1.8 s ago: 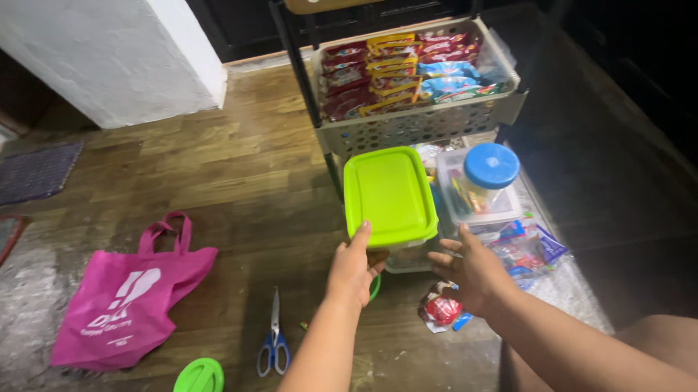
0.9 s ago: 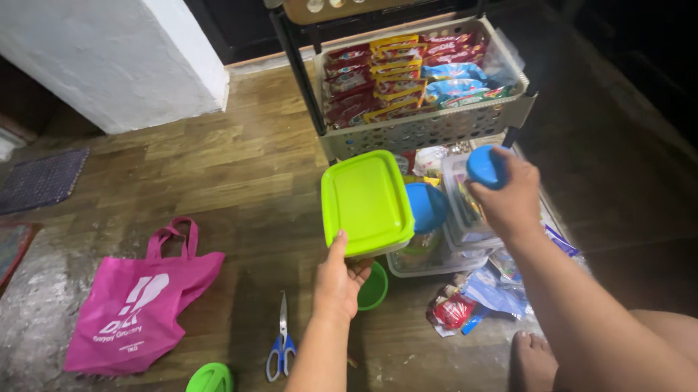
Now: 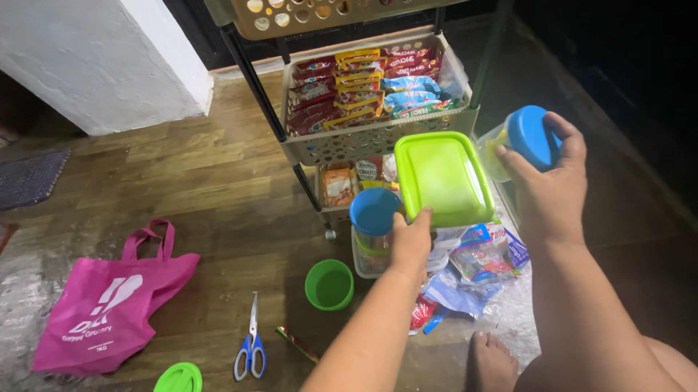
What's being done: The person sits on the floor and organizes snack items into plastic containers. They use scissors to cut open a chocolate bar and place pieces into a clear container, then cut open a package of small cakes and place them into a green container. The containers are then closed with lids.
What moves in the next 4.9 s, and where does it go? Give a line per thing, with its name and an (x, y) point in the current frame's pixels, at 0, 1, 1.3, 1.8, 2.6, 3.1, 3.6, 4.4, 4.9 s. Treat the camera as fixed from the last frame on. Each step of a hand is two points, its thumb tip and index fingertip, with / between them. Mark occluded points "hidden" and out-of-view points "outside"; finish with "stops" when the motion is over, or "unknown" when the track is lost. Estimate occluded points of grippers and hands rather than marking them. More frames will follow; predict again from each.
small clear jar with blue lid: (521, 142) (360, 221) (362, 198) (381, 201) stops
red and clear plastic pack of small bottles: (421, 314) (421, 314) (421, 314) (421, 314) (421, 314) (421, 314) (401, 303) (397, 295) (352, 295)
left hand: (428, 208)/(413, 209) (378, 240)/(337, 193) (381, 216)/(340, 175) (388, 219)/(358, 179) (342, 276)/(348, 276) (366, 323)/(356, 308) (364, 310)/(363, 305) (359, 312)/(353, 306) (337, 266)/(321, 283)
right hand: (501, 151)/(546, 115) (367, 251)/(382, 190) (384, 246)/(391, 201) (376, 298)/(381, 270) (385, 252)/(379, 249) (410, 312)/(420, 321) (406, 293)/(448, 307) (396, 312)/(435, 306) (371, 276)/(365, 296)

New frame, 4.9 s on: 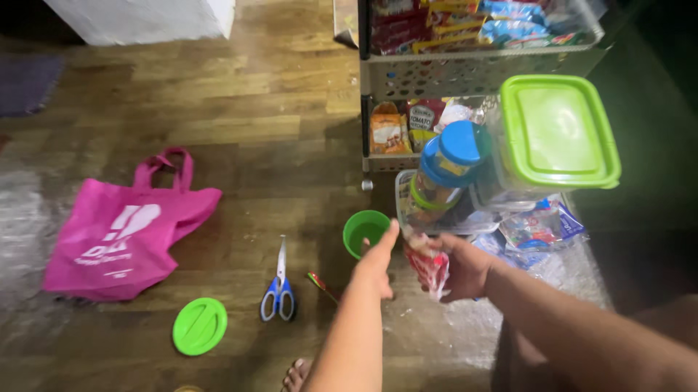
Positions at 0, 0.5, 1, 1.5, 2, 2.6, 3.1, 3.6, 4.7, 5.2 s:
red and clear plastic pack of small bottles: (428, 261) (407, 285) (390, 274) (362, 271) (247, 265) (68, 246) (45, 227) (55, 233) (261, 251) (289, 232)
blue-handled scissors: (279, 284) (279, 284) (279, 284) (279, 284) (279, 284) (279, 284) (279, 284) (279, 284) (426, 343) (416, 328)
left hand: (394, 230)/(366, 247) (362, 224)/(380, 234) (382, 231)/(369, 235) (359, 228)/(344, 234) (226, 227)/(261, 225) (168, 257)/(189, 258) (154, 265)/(174, 262) (148, 270)/(171, 270) (249, 204)/(244, 203) (279, 199)/(261, 191)
right hand: (432, 246)/(419, 266) (454, 269)/(430, 238) (411, 264)/(410, 258) (408, 261)/(409, 254) (343, 311)/(345, 302) (308, 295)/(313, 291) (319, 282)/(325, 279) (317, 274)/(321, 272) outside/(423, 366) (453, 362)/(432, 380)

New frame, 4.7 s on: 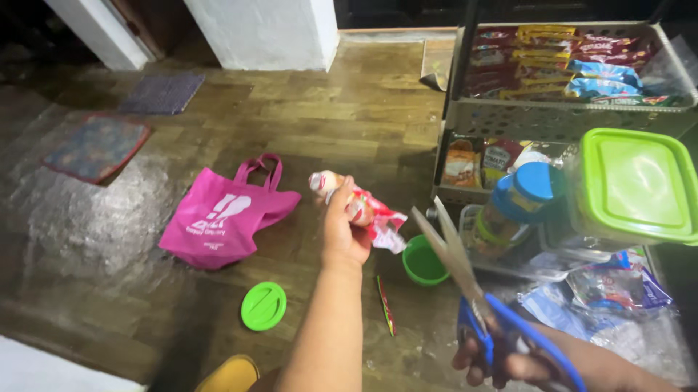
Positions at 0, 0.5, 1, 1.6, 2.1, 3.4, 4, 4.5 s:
red and clear plastic pack of small bottles: (362, 209) (379, 203) (385, 206) (384, 205) (393, 207) (387, 229) (397, 238) (483, 236)
blue-handled scissors: (480, 310) (472, 303) (463, 300) (469, 302) (471, 301) (461, 327) (459, 314) (459, 314)
left hand: (347, 183)/(341, 183) (370, 182)/(355, 176) (380, 189)/(354, 163) (379, 190)/(351, 161) (390, 194)/(362, 161) (364, 201)/(373, 207) (377, 210)/(378, 215) (476, 221)/(480, 204)
right hand: (515, 363)/(471, 340) (501, 335)/(477, 358) (472, 326)/(480, 368) (496, 317)/(482, 365) (497, 311)/(484, 366) (470, 344)/(481, 347) (462, 246)/(476, 241) (518, 227)/(512, 220)

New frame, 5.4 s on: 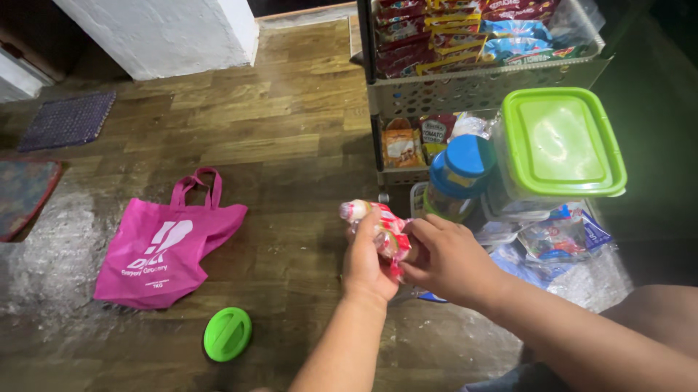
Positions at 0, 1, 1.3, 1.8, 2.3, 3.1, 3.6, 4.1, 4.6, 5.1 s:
red and clear plastic pack of small bottles: (382, 233) (324, 271) (327, 266) (311, 257) (331, 256) (315, 265) (323, 258) (332, 252) (355, 257) (364, 239)
small cream bottle with foil cap: hidden hidden hidden hidden hidden (393, 235) (379, 243) (365, 232) hidden hidden
left hand: (371, 212)/(375, 209) (294, 249)/(302, 248) (298, 244)/(305, 246) (277, 238)/(304, 238) (300, 228)/(317, 225) (268, 253)/(285, 245) (280, 245)/(303, 240) (288, 228)/(315, 225) (323, 215)/(341, 209) (345, 224)/(333, 205)
right hand: (403, 269)/(406, 236) (373, 254)/(376, 245) (368, 252)/(370, 243) (335, 259)/(329, 245) (325, 268)/(323, 242) (385, 241)/(391, 230) (384, 245)/(383, 241) (368, 213)/(367, 215) (347, 242)/(342, 194) (368, 209)/(364, 211)

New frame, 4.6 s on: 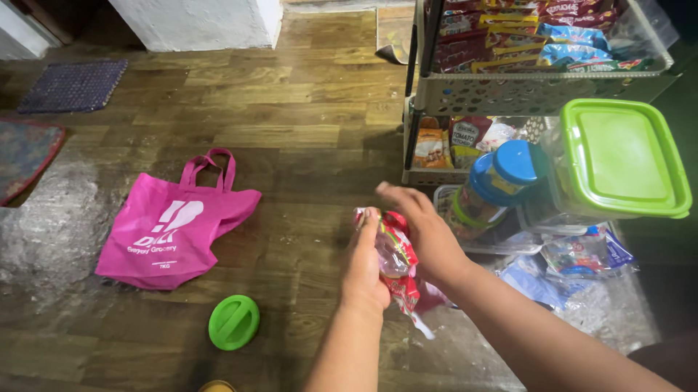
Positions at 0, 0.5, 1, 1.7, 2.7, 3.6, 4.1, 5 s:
red and clear plastic pack of small bottles: (396, 259) (403, 240) (401, 259) (401, 256) (389, 268) (367, 262) (369, 259) (456, 247)
small cream bottle with foil cap: hidden (392, 213) (396, 230) (395, 228) (397, 221) (405, 244) stops
left hand: (365, 211)/(381, 206) (385, 222)/(371, 201) (374, 217)/(387, 215) (373, 215)/(387, 215) (358, 224)/(366, 222) (342, 238)/(344, 226) (343, 234)/(345, 224) (410, 245)/(405, 238)
right hand: (388, 242)/(389, 190) (409, 209)/(404, 210) (409, 218)/(408, 223) (409, 215)/(405, 215) (405, 212)/(386, 224) (402, 245)/(403, 234) (397, 246)/(396, 240) (459, 258)/(451, 251)

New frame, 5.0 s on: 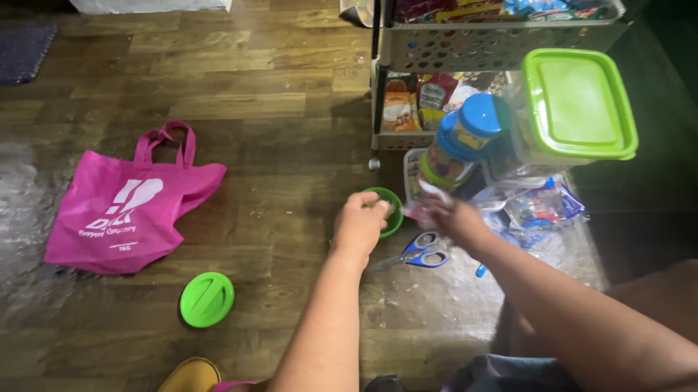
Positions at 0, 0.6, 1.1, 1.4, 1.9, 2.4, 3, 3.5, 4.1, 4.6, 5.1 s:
red and clear plastic pack of small bottles: (428, 204) (488, 219) (467, 224) stops
round green lid: (206, 299) (206, 299) (206, 299) (206, 299) (206, 299) (206, 299) (234, 278) (358, 192) (363, 191) (365, 187) (366, 182)
thin red and yellow wrapper strip: (345, 236) (345, 236) (335, 241) (366, 262) hidden hidden hidden hidden hidden hidden hidden
left hand: (383, 204)/(378, 198) (328, 230)/(322, 222) (339, 264)/(337, 265) (362, 261)/(357, 265) (414, 241)/(412, 238) (237, 283)/(230, 282) (238, 287)/(227, 283) (362, 208)/(367, 190) (391, 218)/(373, 188) stops
right hand: (430, 214)/(423, 208) (477, 213)/(493, 212) (419, 231)/(417, 226) (441, 248)/(436, 246) (458, 268)/(452, 271) (420, 223)/(413, 223) (403, 218)/(403, 217) (410, 202)/(399, 211) (397, 214)/(397, 213) (397, 207)/(398, 205) (403, 205)/(401, 209)

